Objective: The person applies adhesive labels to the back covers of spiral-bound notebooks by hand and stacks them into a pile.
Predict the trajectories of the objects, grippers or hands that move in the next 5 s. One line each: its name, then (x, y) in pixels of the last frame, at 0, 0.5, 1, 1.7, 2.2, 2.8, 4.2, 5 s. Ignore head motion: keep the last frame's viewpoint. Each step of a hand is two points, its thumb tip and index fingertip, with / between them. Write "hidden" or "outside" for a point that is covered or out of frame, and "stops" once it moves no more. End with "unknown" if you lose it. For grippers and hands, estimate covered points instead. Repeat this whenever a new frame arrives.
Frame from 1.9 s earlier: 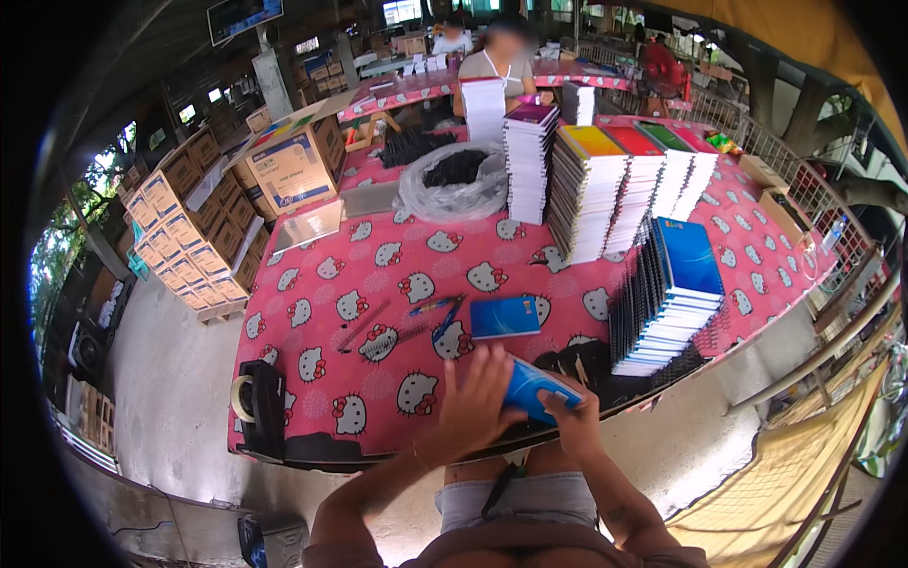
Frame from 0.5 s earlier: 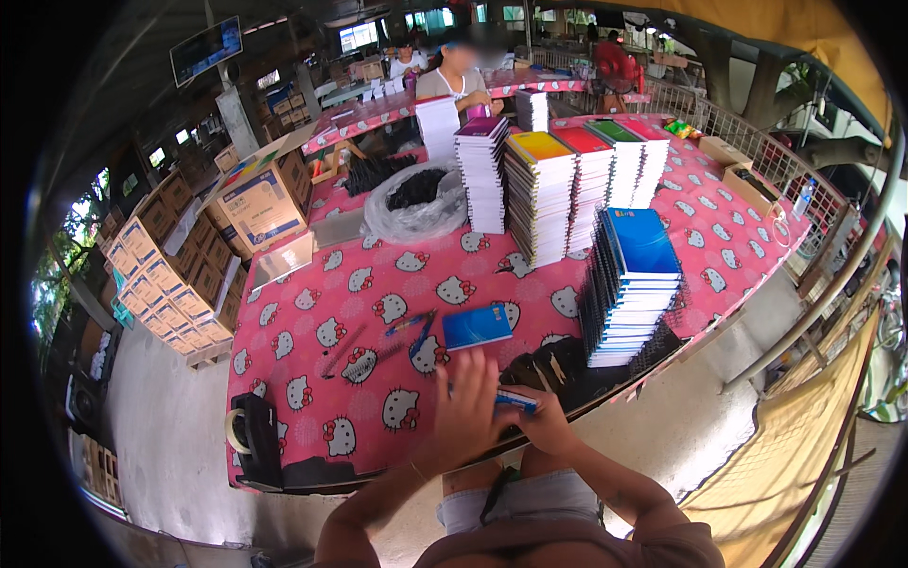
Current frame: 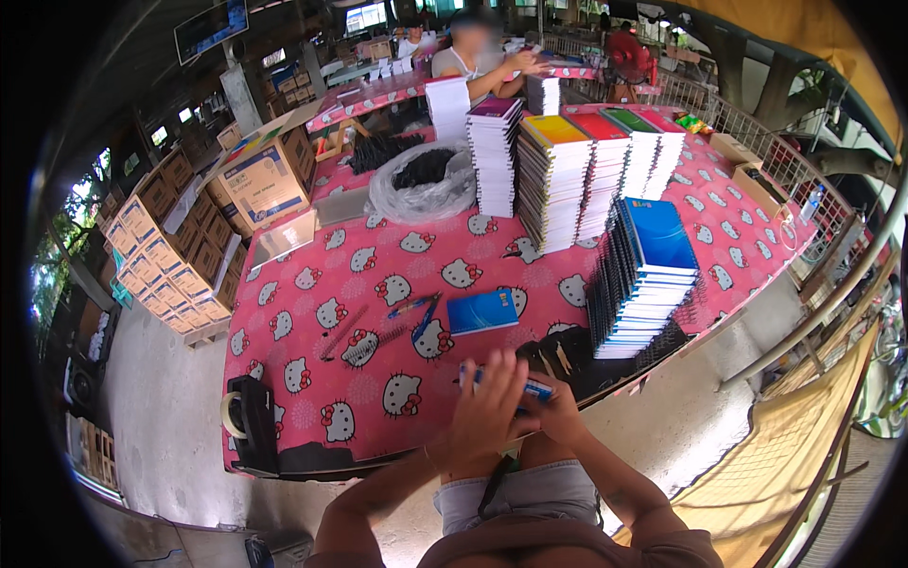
blue spiral notebook: (514, 382) (515, 392) (509, 390) (594, 252) (660, 234) stops
blue spiral notebook: (482, 311) (482, 311) (482, 311) (482, 311) (482, 311) (531, 366) (483, 383) (504, 395)
left hand: (541, 421)/(519, 364) (520, 403)/(513, 370) (522, 397)/(520, 380) (547, 276)/(551, 256) (613, 239)/(635, 221) (503, 369)/(518, 348) (441, 382)/(438, 373) (477, 380)/(475, 371)
right hand: (517, 399)/(513, 375) (505, 402)/(498, 380) (541, 389)/(534, 379) (670, 321)/(696, 290) (680, 285)/(704, 248) (534, 374)/(541, 352) (504, 387)/(494, 375) (525, 396)/(516, 379)

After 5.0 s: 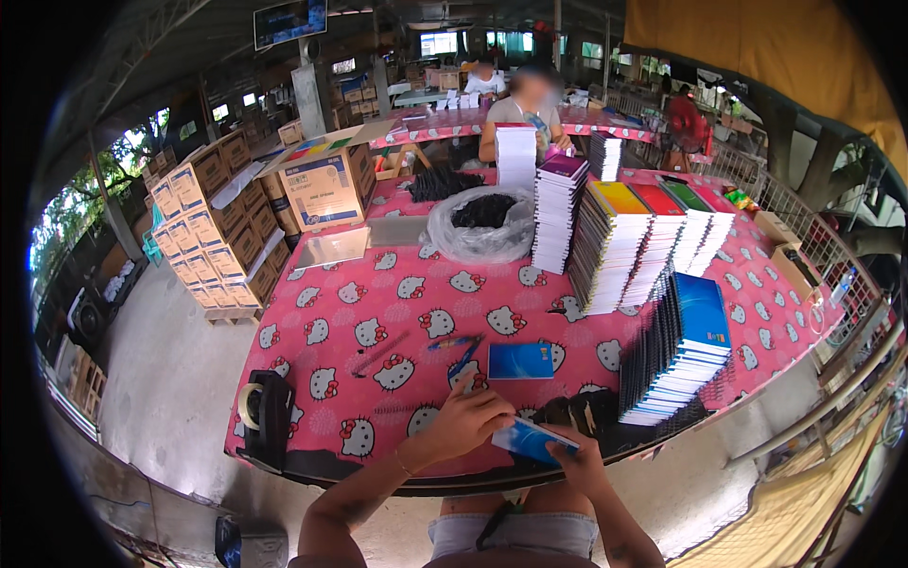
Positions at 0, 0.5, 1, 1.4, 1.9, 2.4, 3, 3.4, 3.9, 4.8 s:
blue spiral notebook: (533, 442) (535, 449) (543, 443) (559, 446) (554, 459) (561, 454) (559, 437) (559, 438) (570, 432) (702, 307)
left hand: (508, 424)/(508, 415) (511, 440)/(508, 425) (535, 452)/(521, 405) (555, 452)/(541, 400) (569, 435)/(554, 380) (575, 452)/(570, 402) (554, 440)/(555, 420) (558, 440)/(560, 427) (558, 432)/(559, 419) (558, 320)/(553, 307)
right hand: (550, 446)/(544, 429) (550, 454)/(542, 436) (551, 444)/(548, 427) (565, 453)/(563, 435) (558, 457)/(555, 442) (558, 455)/(553, 444) (547, 447)/(549, 423) (575, 444)/(574, 431) (584, 435)/(595, 418) (751, 407)/(764, 372)

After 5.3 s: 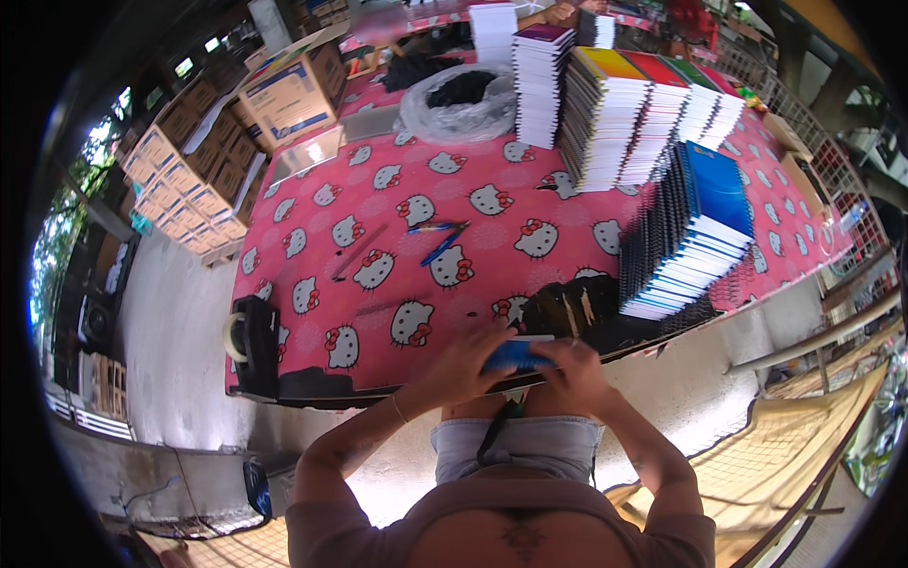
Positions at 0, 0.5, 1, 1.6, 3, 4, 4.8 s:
blue spiral notebook: (516, 355) (505, 326) (514, 333) (512, 331) (536, 336) (535, 322) (545, 336)
black spiral binding coil: (384, 304) (384, 304) (455, 325) (443, 328) hidden (514, 300) (496, 302)
left hand: (509, 370)/(512, 327) (404, 298)/(400, 284) (468, 334)/(462, 304) (460, 331)/(456, 320) (525, 344)/(500, 289) (557, 370)/(552, 311) (556, 339)/(559, 321)
right hand: (541, 370)/(535, 346) (522, 333)/(534, 317) (522, 339)/(528, 322) (522, 337)/(518, 324) (539, 338)/(539, 321) (550, 333)/(547, 314) (544, 345)/(548, 327)

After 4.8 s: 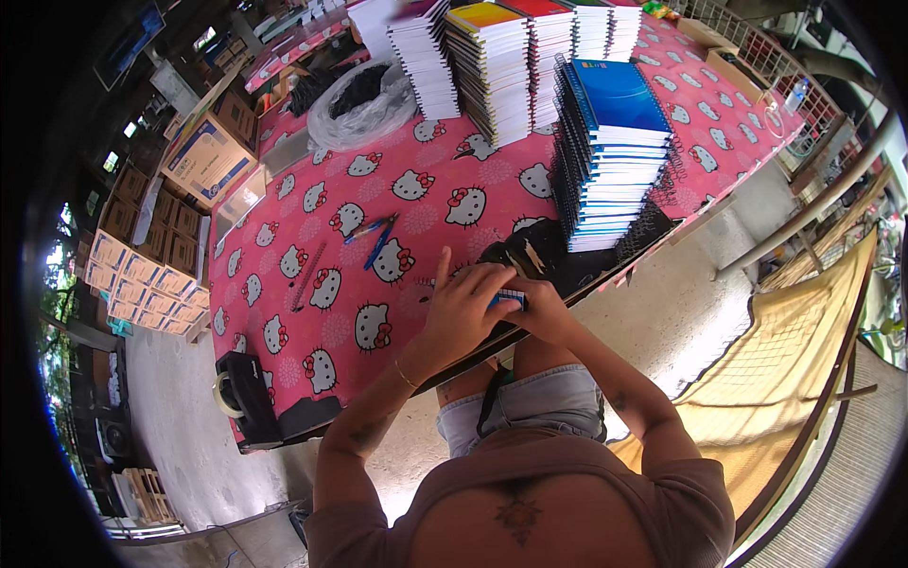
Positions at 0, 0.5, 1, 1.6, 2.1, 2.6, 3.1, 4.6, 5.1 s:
blue spiral notebook: (499, 300) (502, 306) (533, 211) (618, 95) (603, 100) (621, 102) (600, 110) hidden hidden
stack of blue spiral notebooks: (613, 159) (613, 159) (613, 159) (613, 159) (596, 155) (603, 157) (582, 167) (584, 187) (584, 187)
blue-handled pliers: (376, 237) (376, 237) (376, 237) (376, 237) (376, 237) (376, 237) (366, 240) (525, 197) (526, 197)
black spiral binding coil: (437, 283) (436, 287) (514, 223) hidden hidden hidden hidden hidden hidden
left hand: (509, 299)/(506, 281) (508, 302)/(504, 287) (491, 247)/(499, 224) (550, 84)/(564, 65) (557, 189)/(554, 195) (562, 219)/(546, 227) (406, 234)/(381, 211) (518, 166)/(549, 171) (534, 175)/(557, 184)
right hand: (502, 309)/(500, 289) (530, 296)/(525, 287) (580, 286)/(597, 240) (691, 123)/(661, 111) (635, 177)/(607, 183) (629, 154)/(598, 160) (622, 141)/(589, 145) (500, 122)/(504, 115) (501, 116)/(500, 107)

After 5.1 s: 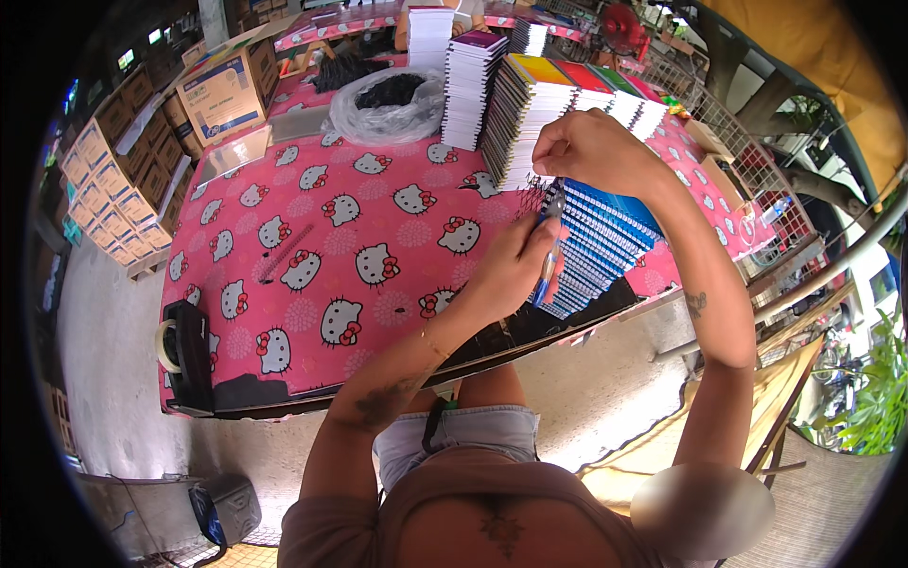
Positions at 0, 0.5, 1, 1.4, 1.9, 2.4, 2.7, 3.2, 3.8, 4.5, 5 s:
blue-handled pliers: (548, 241) (542, 242) (541, 250) (536, 256) (534, 253) (534, 254) (536, 268) (534, 273) (531, 275) (522, 274) (520, 276)
left hand: (554, 225)/(564, 238) (544, 217)/(555, 233) (541, 225)/(551, 237) (544, 233)/(550, 249) (540, 233)/(548, 246) (537, 228)/(546, 241) (540, 243)/(547, 255) (540, 250)/(546, 259) (534, 251)/(542, 263) stops
right hand: (541, 167)/(541, 159) (533, 181)/(529, 170) (528, 184)/(519, 174) (532, 178)/(521, 169) (527, 186)/(513, 181) (522, 197)/(532, 181) (512, 195)/(532, 179) (519, 197)/(534, 189) (519, 211)/(530, 194) (526, 216)/(523, 213) (522, 218)/(519, 215)

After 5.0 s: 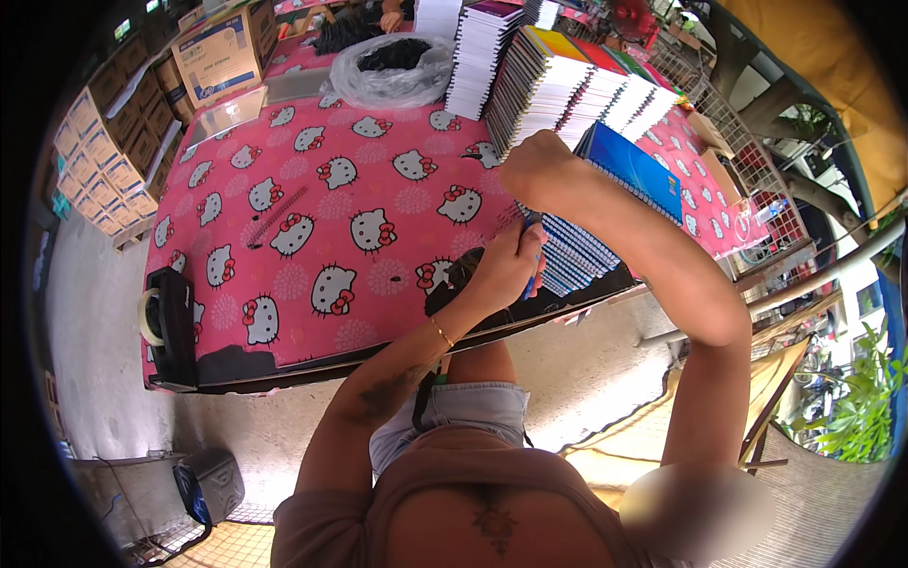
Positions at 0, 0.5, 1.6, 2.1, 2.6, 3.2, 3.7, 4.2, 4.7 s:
blue-handled pliers: (532, 248) (527, 252) (526, 266) (525, 271) (520, 269) (520, 267) (520, 272) (516, 270) (512, 272)
left hand: (539, 231)/(542, 243) (536, 231)/(538, 242) (528, 241)/(531, 256) (528, 252)/(531, 260) (525, 251)/(529, 259) (524, 252)/(526, 261) stops
right hand: (529, 190)/(526, 187) (519, 192)/(519, 189) (516, 200)/(513, 200) (505, 192)/(503, 192) (514, 206)/(509, 203) (514, 210)/(511, 208) (513, 210)/(509, 208) (514, 211)/(511, 210) (508, 217)/(502, 217)

